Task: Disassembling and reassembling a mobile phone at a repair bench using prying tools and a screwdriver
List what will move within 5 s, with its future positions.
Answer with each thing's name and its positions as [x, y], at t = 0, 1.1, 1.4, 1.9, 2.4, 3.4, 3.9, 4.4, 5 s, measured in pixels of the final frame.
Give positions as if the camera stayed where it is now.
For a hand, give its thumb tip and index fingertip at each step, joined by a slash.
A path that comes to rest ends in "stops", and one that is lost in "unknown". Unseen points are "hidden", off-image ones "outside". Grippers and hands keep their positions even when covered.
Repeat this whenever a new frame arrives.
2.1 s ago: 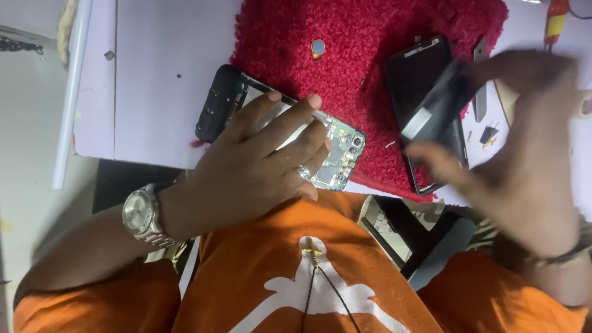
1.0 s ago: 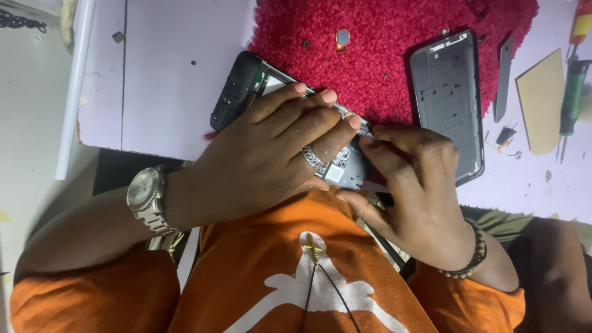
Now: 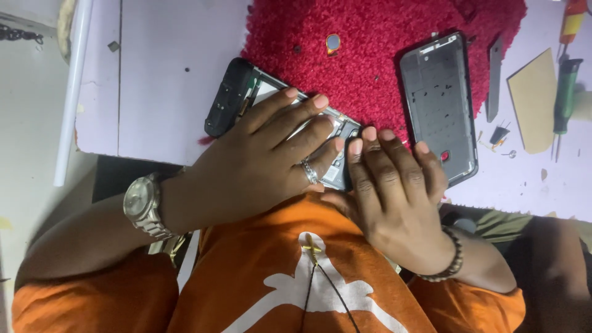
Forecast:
opened smartphone with exposed battery: [289, 127] [292, 127] [295, 130] [298, 132] [297, 157] [299, 201] [287, 150] [290, 126] [291, 128]
black motherboard cover plate: [354, 162] [353, 159] [356, 160] [357, 159] [370, 192] [374, 219] [346, 200] [337, 183] [337, 182]
left hand: [326, 151]/[334, 144] [331, 182]/[339, 163] [334, 183]/[336, 171] [333, 193]/[339, 169] [342, 212]/[327, 202] [329, 246]/[320, 237] [317, 209]/[321, 204] [319, 222]/[321, 177] [314, 225]/[321, 181]
right hand: [314, 197]/[354, 144] [333, 202]/[364, 168] [345, 190]/[365, 169] [368, 174]/[366, 163] [377, 260]/[417, 176] [373, 212]/[361, 197] [360, 189]/[361, 178] [357, 188]/[369, 165] [332, 202]/[330, 208]

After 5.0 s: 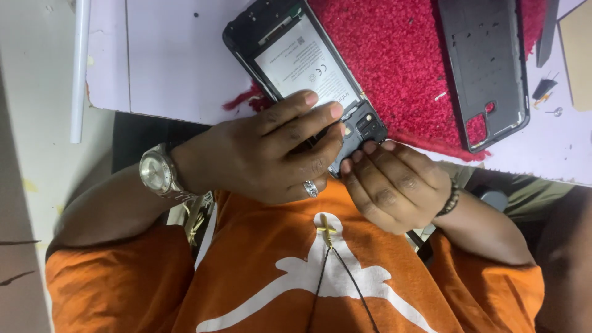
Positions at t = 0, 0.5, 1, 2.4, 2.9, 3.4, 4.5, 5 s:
opened smartphone with exposed battery: [305, 81] [314, 70] [308, 63] [300, 70] [300, 70] [302, 69] [293, 64] [294, 63]
black motherboard cover plate: [355, 140] [371, 126] [366, 115] [361, 125] [362, 125] [365, 124] [361, 117] [361, 116]
green-handled screwdriver: outside outside outside hidden outside outside [460, 46] [451, 42]
left hand: [331, 185]/[337, 139] [338, 152]/[342, 135] [357, 142]/[374, 122] [352, 138]/[360, 123] [356, 139]/[361, 123] [358, 133]/[365, 123] [353, 134]/[356, 121] [351, 142]/[357, 119]
right hand: [350, 162]/[348, 169] [369, 186]/[368, 188] [359, 166]/[360, 146] unknown

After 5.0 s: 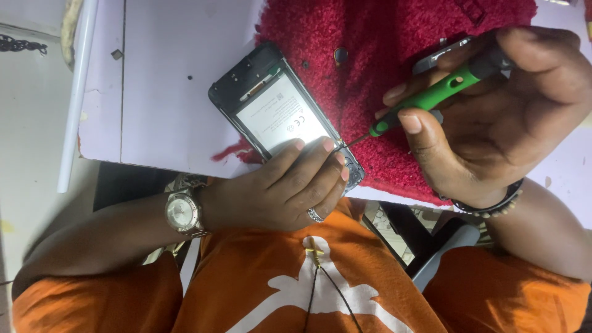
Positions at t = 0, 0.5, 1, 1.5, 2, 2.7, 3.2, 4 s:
green-handled screwdriver: [429, 99] [430, 116] [402, 159] [398, 159] [384, 164] [396, 161] [410, 155] [385, 159]
right hand: [407, 112]/[527, 53] [406, 114]/[539, 68] [412, 198]/[398, 187] [372, 236]/[433, 157] [348, 199]/[383, 141] [367, 211]/[382, 162] [366, 199]/[418, 157] [382, 178]/[380, 155]

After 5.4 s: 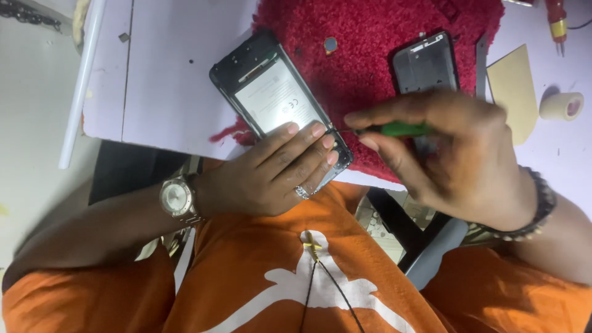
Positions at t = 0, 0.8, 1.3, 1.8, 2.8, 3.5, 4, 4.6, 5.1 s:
opened smartphone with exposed battery: [281, 108] [281, 85] [282, 83] [284, 84] [279, 88] stops
black motherboard cover plate: [336, 158] [334, 135] [336, 134] [335, 135] [327, 139] stops
green-handled screwdriver: [400, 130] [508, 45] [502, 30] [502, 31] [397, 48] [386, 44] [390, 51] [390, 76] [355, 135]
left hand: [325, 170]/[336, 155] [329, 186]/[332, 155] [329, 180]/[333, 161] [330, 186]/[334, 163] [315, 169]/[313, 162] [311, 165]/[313, 164] [310, 164]/[313, 163] [310, 168]/[312, 161] [309, 161]/[309, 160]
right hand: [362, 144]/[358, 118] [536, 1]/[541, 14] outside [547, 1]/outside [359, 43]/outside [349, 46]/[446, 2] [351, 55]/[457, 5] [350, 80]/[494, 69] [381, 156]/[350, 148]

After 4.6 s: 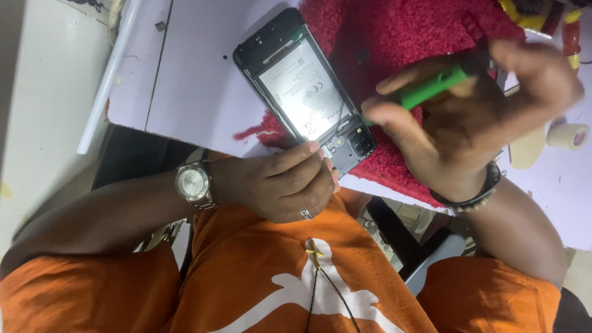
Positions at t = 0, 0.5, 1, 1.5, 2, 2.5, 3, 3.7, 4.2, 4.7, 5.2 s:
opened smartphone with exposed battery: [304, 94] [303, 94] [306, 93] [305, 90] [304, 90] [318, 91] [337, 94] [336, 95] [340, 97] [349, 99] [348, 98]
black motherboard cover plate: [348, 148] [346, 149] [348, 147] [346, 147] [344, 147] [365, 135] [392, 111] [391, 113] [396, 115] [405, 120] [404, 118]
green-handled screwdriver: [421, 93] [382, 148] [397, 131] [390, 138] [384, 144] [565, 59] [565, 75] [545, 76] [530, 97] [513, 95] [511, 97]
left hand: [327, 175]/[329, 169] [328, 168]/[328, 168] [330, 173]/[332, 169] [329, 173]/[333, 167] [331, 171]/[334, 166] [354, 174]/[355, 163] [376, 194]/[386, 147] [369, 177]/[374, 132] [377, 171]/[371, 144] [402, 150]/[401, 127] [399, 142]/[395, 135]
right hand: [376, 93]/[534, 99] [407, 172]/[375, 161] [373, 152]/[360, 109] [369, 164]/[370, 139] [360, 171]/[369, 131] [588, 29]/outside outside [580, 54]/outside [548, 66]/outside [519, 70]/outside [507, 72]/outside

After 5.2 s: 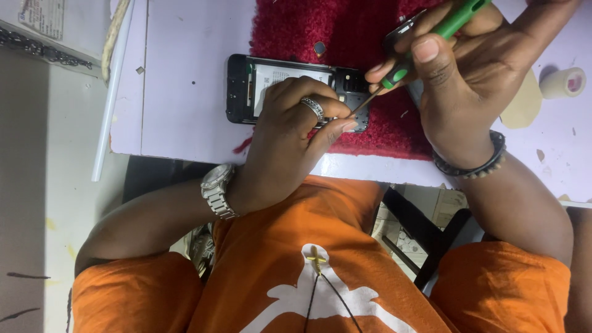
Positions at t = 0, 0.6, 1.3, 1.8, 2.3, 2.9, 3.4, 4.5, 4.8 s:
green-handled screwdriver: [418, 56] [433, 75] [391, 89] [374, 121] [380, 126] [369, 127] [376, 121] [491, 22] [487, 19]
left hand: [354, 122]/[347, 116] [354, 128]/[345, 102] [306, 108]/[315, 89] [311, 159]/[316, 90] [301, 139]/[317, 95] [301, 137]/[311, 102] [303, 142]/[316, 94] [351, 180]/[354, 116] [351, 178]/[354, 116]
right hand: [412, 36]/outside [407, 69]/[524, 28] [367, 91]/[444, 53] [352, 150]/[369, 106] [351, 159]/[346, 116] [352, 147]/[351, 115] [352, 136]/[360, 93] [528, 0]/outside outside/[535, 0]

